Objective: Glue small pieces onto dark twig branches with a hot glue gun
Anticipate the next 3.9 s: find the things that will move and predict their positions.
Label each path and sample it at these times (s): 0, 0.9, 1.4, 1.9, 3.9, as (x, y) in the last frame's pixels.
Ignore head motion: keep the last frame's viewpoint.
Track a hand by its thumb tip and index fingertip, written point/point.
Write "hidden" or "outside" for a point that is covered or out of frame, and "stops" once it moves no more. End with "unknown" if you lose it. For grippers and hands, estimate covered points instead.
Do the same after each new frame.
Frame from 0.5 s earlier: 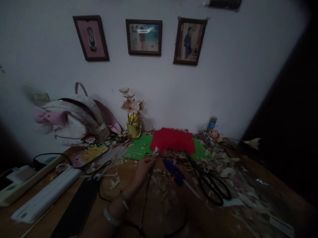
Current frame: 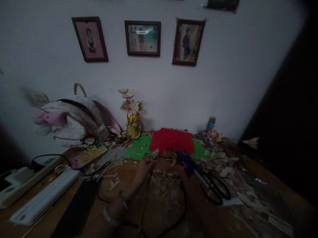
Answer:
blue hot glue gun: (186, 163) (177, 169) (178, 169) (178, 170) (171, 169)
thin dark twig: (150, 177) (151, 182) (151, 182) (152, 182) (154, 184)
right hand: (182, 167)/(184, 165) (175, 173)/(176, 173) (175, 175)/(177, 174) (175, 175)/(176, 174) (170, 172)/(172, 171)

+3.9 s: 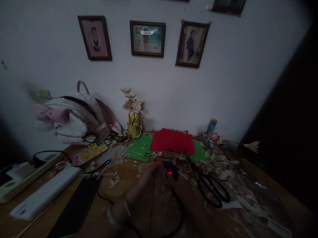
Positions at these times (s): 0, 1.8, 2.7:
blue hot glue gun: (171, 170) (171, 164) (172, 163)
thin dark twig: (154, 184) hidden (158, 191)
right hand: (170, 172)/(172, 171) (175, 170)/(182, 161) (172, 175)/(168, 172)

